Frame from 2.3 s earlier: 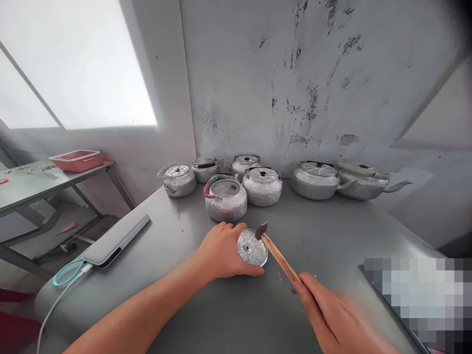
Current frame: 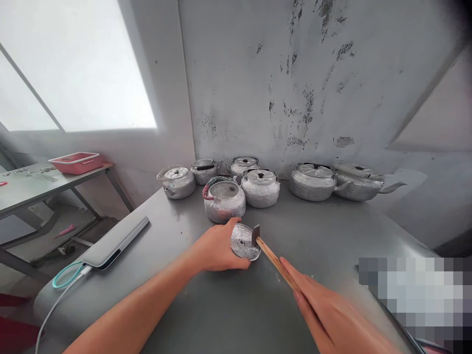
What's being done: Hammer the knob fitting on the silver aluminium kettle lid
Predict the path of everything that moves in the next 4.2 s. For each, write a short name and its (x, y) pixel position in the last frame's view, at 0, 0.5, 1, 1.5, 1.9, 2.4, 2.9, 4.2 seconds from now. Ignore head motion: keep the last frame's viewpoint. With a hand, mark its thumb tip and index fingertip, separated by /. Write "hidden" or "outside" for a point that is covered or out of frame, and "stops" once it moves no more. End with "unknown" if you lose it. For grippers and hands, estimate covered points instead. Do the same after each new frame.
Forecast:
left hand: (252, 264)/(244, 222) (256, 266)/(244, 232) (256, 266)/(243, 229) (254, 267)/(242, 228) (257, 269)/(244, 224) (257, 269)/(243, 224) (258, 267)/(244, 226) (258, 274)/(245, 232)
right hand: (295, 294)/(280, 262) (294, 290)/(277, 258) (293, 287)/(276, 256) (296, 280)/(279, 252) (291, 292)/(275, 260) (290, 285)/(274, 255) (292, 287)/(275, 256) (296, 282)/(280, 263)

